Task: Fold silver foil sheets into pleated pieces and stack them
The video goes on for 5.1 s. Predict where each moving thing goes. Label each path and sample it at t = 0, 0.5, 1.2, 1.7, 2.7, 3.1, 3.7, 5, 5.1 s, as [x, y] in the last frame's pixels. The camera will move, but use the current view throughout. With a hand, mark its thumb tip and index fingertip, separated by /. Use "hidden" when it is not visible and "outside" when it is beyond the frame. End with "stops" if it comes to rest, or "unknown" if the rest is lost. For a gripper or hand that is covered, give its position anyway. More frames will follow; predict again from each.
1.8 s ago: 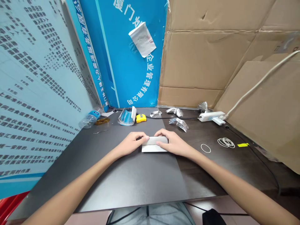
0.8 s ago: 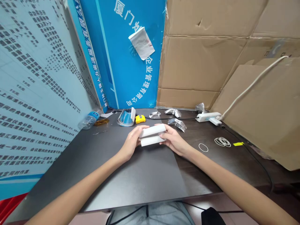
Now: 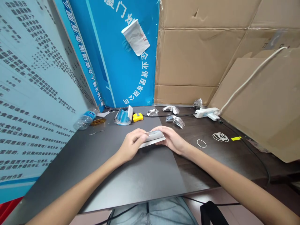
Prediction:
silver foil sheet: [152, 138] [155, 146] [152, 146] [150, 148] [151, 141] [148, 138] [150, 143] [154, 151] [154, 151]
left hand: [146, 136]/[149, 141] [150, 146]/[154, 143] [151, 145]/[149, 138] [150, 146]/[149, 141] [149, 139]/[149, 137] [147, 132]/[146, 130] [151, 141]/[151, 140] [150, 138]/[150, 136] [150, 138]/[150, 137]
right hand: [158, 127]/[152, 132] [154, 140]/[151, 141] [153, 145]/[149, 140] [152, 151]/[147, 142] [153, 142]/[150, 134] [151, 138]/[150, 132] [151, 139]/[150, 137] [152, 136]/[152, 139] [151, 136]/[152, 139]

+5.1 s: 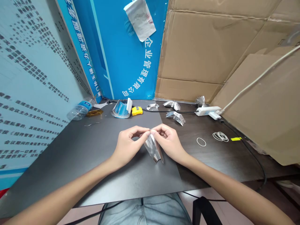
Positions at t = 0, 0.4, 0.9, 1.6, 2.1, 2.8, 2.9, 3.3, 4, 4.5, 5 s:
silver foil sheet: [153, 148] [151, 144] [152, 144] [151, 142] [150, 142] [151, 141] [151, 140] [147, 134] [149, 146] [145, 145] [145, 143]
left hand: [150, 134]/[150, 132] [148, 130]/[146, 131] [148, 130]/[146, 131] [147, 130]/[145, 130] [145, 129]/[143, 130] [145, 129]/[142, 130] [146, 129]/[143, 130] [140, 124]/[137, 125] [146, 141]/[151, 138] [147, 137]/[143, 147] [147, 135]/[144, 144]
right hand: [151, 131]/[152, 134] [152, 131]/[150, 134] [150, 133]/[151, 135] [150, 134]/[152, 137] [151, 134]/[157, 140] [151, 133]/[158, 140] [152, 132]/[161, 141] [153, 131]/[155, 136] [151, 140]/[154, 145] [153, 139]/[151, 140] [154, 131]/[152, 131]

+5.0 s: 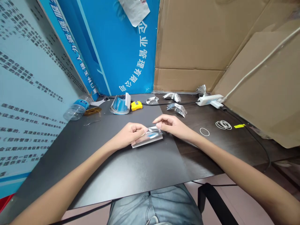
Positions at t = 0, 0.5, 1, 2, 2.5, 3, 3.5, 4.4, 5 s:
silver foil sheet: [148, 137] [149, 138] [153, 131] [144, 127] [147, 128] [147, 129] [152, 136] [146, 132] [147, 132]
left hand: [149, 129]/[147, 138] [149, 130]/[150, 137] [148, 135]/[153, 127] [147, 128]/[145, 122] [149, 126]/[145, 124] [149, 127]/[144, 120] [153, 132]/[151, 129] [150, 129]/[147, 121] [152, 130]/[149, 124]
right hand: [156, 125]/[154, 125] [156, 127]/[158, 131] [158, 124]/[161, 127] [153, 134]/[148, 121] [151, 133]/[146, 126] [152, 129]/[148, 126] [156, 124]/[157, 126] [155, 130]/[149, 124] [152, 127]/[151, 126]

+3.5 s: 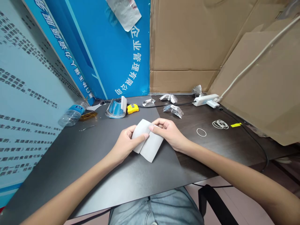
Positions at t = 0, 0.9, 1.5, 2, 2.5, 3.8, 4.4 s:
silver foil sheet: [148, 140] [141, 136] [143, 135] [145, 137] [144, 141] [146, 140] [149, 146]
left hand: [149, 135]/[147, 133] [145, 132]/[143, 124] [148, 134]/[145, 127] [151, 142]/[146, 127] [146, 133]/[144, 125] [138, 128]/[137, 121] [145, 143]/[149, 141]
right hand: [151, 128]/[152, 129] [150, 133]/[144, 128] [147, 131]/[146, 129] [147, 131]/[150, 133] [144, 137]/[146, 135] [148, 138]/[151, 144] [151, 138]/[148, 130]

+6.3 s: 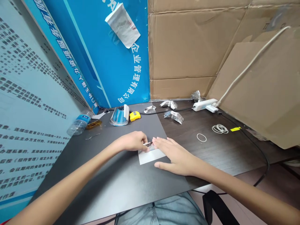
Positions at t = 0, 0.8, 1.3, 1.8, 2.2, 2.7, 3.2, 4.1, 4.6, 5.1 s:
silver foil sheet: [151, 153] [148, 128] [150, 128] [148, 122] [145, 125] [145, 127] [145, 126] stops
left hand: [149, 151]/[145, 148] [148, 137]/[146, 132] [143, 131]/[144, 132] [142, 131]/[138, 128] [141, 132]/[141, 133] [145, 137]/[145, 137] stops
right hand: [157, 167]/[152, 141] [147, 127]/[150, 128] [146, 134]/[146, 130] [147, 139]/[140, 134] [151, 137]/[144, 137] [153, 137]/[147, 138] [147, 141]/[146, 140] [146, 137]/[148, 135] stops

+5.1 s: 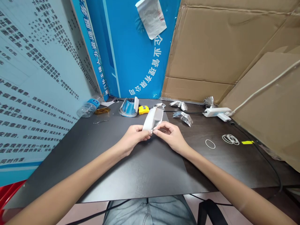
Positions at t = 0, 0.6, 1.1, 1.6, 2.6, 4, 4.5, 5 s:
silver foil sheet: [153, 119] [153, 120] [155, 120] [154, 120] [152, 117] [149, 130] [154, 138] [156, 139]
left hand: [153, 133]/[153, 133] [155, 132]/[152, 134] [154, 135]/[155, 133] [155, 134]/[154, 134] [155, 132]/[155, 129] [153, 127]/[153, 125] [156, 130]/[155, 128] [157, 130]/[154, 130]

